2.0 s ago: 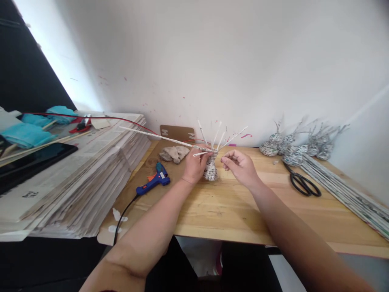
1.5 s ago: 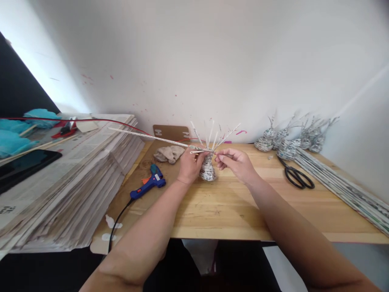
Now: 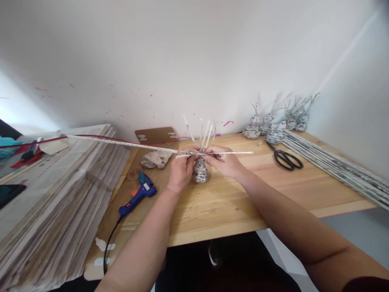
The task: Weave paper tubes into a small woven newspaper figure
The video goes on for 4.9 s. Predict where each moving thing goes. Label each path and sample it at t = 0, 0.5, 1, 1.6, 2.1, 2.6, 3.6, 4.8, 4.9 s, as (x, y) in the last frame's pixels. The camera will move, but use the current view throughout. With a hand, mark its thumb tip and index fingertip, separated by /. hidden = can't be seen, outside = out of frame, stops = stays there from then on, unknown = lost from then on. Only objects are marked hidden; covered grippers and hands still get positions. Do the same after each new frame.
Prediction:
woven newspaper figure with paper tube spokes: (200, 168) (200, 170) (200, 172) (199, 175) (201, 179) (201, 179) (204, 175) stops
left hand: (196, 154)/(200, 155) (195, 154)/(197, 153) (196, 154)/(196, 155) (193, 153)/(193, 154) (198, 152)/(194, 153) (200, 153)/(189, 150) (203, 157)/(200, 155) (202, 156)/(201, 150) (200, 158)/(202, 148)
right hand: (203, 157)/(203, 159) (202, 160)/(202, 162) (202, 163)/(203, 168) (201, 160)/(197, 162) (199, 161)/(198, 162) (199, 163)/(200, 163) (202, 156)/(208, 159) stops

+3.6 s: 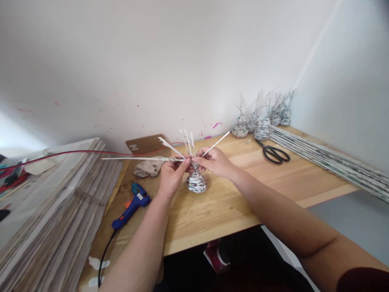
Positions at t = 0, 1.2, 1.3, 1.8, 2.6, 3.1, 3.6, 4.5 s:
woven newspaper figure with paper tube spokes: (196, 178) (193, 178) (194, 178) (193, 181) (191, 183) (196, 179) (192, 170) (194, 172)
left hand: (192, 160)/(190, 159) (191, 159)/(191, 154) (190, 161)/(192, 151) (191, 161)/(190, 161) (191, 161)/(190, 162) (189, 159)/(189, 165) (188, 161)/(191, 161) (192, 164)/(193, 166)
right hand: (192, 160)/(199, 161) (191, 163)/(196, 163) (193, 163)/(197, 163) (190, 165)/(195, 164) (190, 163)/(197, 168) (191, 161)/(194, 164) (193, 165)/(192, 163) (194, 168)/(199, 169)

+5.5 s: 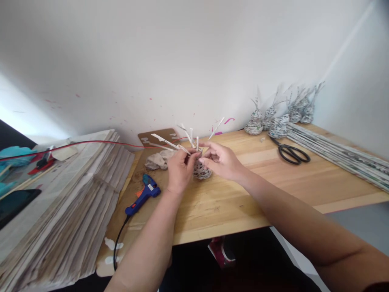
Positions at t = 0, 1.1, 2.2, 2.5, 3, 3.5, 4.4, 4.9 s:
left hand: (197, 153)/(197, 153) (197, 153)/(194, 148) (202, 159)/(201, 159) (204, 158)/(202, 159) (206, 158)/(200, 158) (201, 157)/(196, 154) (197, 155)/(202, 154) (200, 157)/(200, 156)
right hand: (200, 161)/(197, 148) (204, 155)/(204, 156) (204, 163)/(205, 160) (205, 164)/(206, 161) (206, 164)/(205, 160) (203, 157)/(206, 161) (203, 160)/(205, 163) (203, 161)/(202, 161)

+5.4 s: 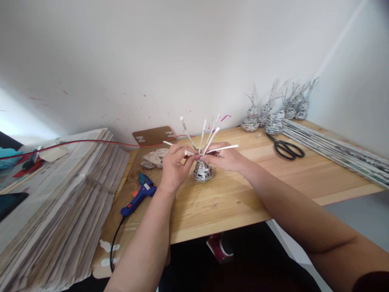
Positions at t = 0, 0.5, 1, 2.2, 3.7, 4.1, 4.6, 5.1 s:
woven newspaper figure with paper tube spokes: (202, 169) (203, 170) (203, 170) (204, 169) (204, 166) (203, 168) (209, 151) (199, 155)
left hand: (198, 155)/(197, 154) (197, 152)/(195, 152) (200, 155)/(197, 157) (197, 154)/(199, 154) (198, 154)/(201, 149) (198, 155)/(200, 155) (197, 153)/(196, 155) (209, 157)/(202, 149)
right hand: (200, 159)/(199, 159) (200, 160)/(199, 161) (200, 162)/(199, 162) (202, 158)/(200, 156) (200, 155)/(197, 156) (200, 160)/(199, 162) (214, 131)/(216, 138) (202, 146)/(204, 149)

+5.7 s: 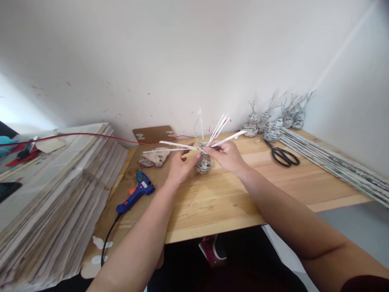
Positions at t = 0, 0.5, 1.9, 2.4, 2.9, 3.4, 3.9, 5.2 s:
woven newspaper figure with paper tube spokes: (202, 160) (201, 168) (202, 176) (202, 177) (202, 175) (201, 174) (202, 173) (204, 174)
left hand: (201, 155)/(195, 146) (197, 150)/(192, 150) (196, 152)/(192, 153) (197, 151)/(190, 153) (192, 155)/(193, 147) (193, 148)/(189, 146) (192, 150)/(189, 148) (194, 150)/(189, 152)
right hand: (204, 148)/(204, 152) (201, 152)/(205, 154) (199, 160)/(204, 162) (198, 161)/(203, 163) (198, 155)/(201, 158) (197, 157)/(201, 158) (198, 156)/(200, 158) (200, 157)/(202, 161)

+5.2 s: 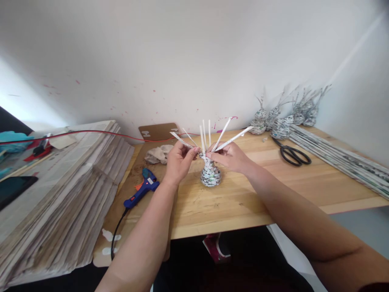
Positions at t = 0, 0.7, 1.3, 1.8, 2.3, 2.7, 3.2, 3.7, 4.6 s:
woven newspaper figure with paper tube spokes: (210, 172) (209, 172) (211, 172) (212, 174) (213, 176) (210, 177) (213, 179) (209, 174) (202, 164)
left hand: (200, 148)/(194, 150) (202, 153)/(201, 155) (204, 156)/(201, 156) (206, 158)/(204, 159) (205, 158)/(203, 159) (209, 161)/(204, 160) (207, 158)/(202, 159) (209, 160)/(203, 158) (199, 150)/(199, 150)
right hand: (206, 155)/(207, 159) (204, 158)/(207, 158) (206, 161)/(206, 157) (208, 165)/(213, 163) (206, 163)/(214, 164) (207, 168)/(212, 165) (205, 162)/(209, 164) (205, 165)/(212, 166) (203, 156)/(202, 149)

